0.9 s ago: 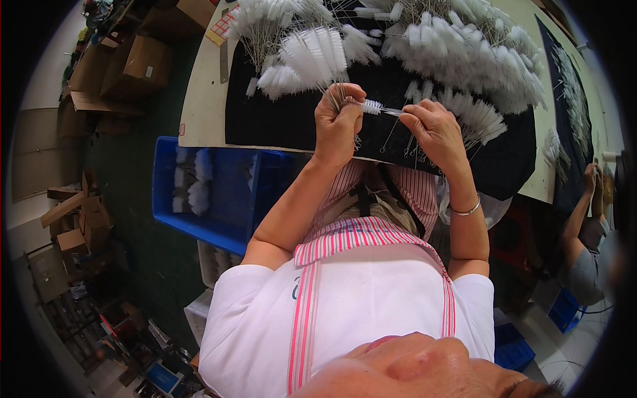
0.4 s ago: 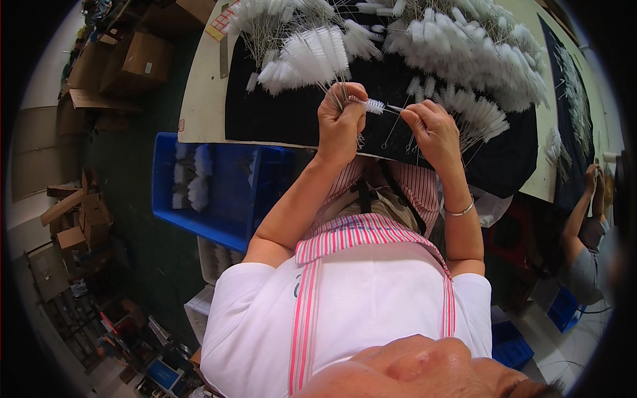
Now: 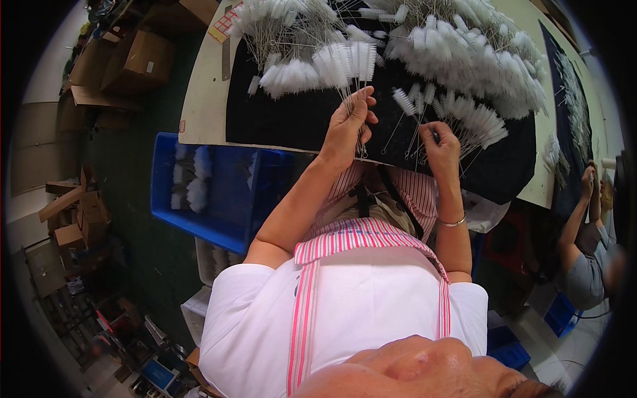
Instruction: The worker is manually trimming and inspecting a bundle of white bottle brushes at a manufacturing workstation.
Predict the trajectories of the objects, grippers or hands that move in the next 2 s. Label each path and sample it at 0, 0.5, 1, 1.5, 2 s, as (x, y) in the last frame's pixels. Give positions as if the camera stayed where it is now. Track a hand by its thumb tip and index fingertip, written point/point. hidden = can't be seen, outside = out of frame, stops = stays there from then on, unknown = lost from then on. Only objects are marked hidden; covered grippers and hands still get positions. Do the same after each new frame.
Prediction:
bundle of white bottle brushes: (349, 74) (364, 94) (394, 158) (382, 131) (380, 130)
small metal thread snips: (435, 134) (430, 125) (436, 144) (437, 126) (438, 105)
left hand: (362, 98)/(371, 92) (381, 127)/(386, 120) (392, 197)/(404, 188) (368, 155)/(383, 155) (368, 156)/(376, 153)
right hand: (422, 127)/(424, 126) (412, 113)/(405, 109) (419, 142)/(402, 127) (473, 108)/(459, 101) (445, 115)/(451, 91)

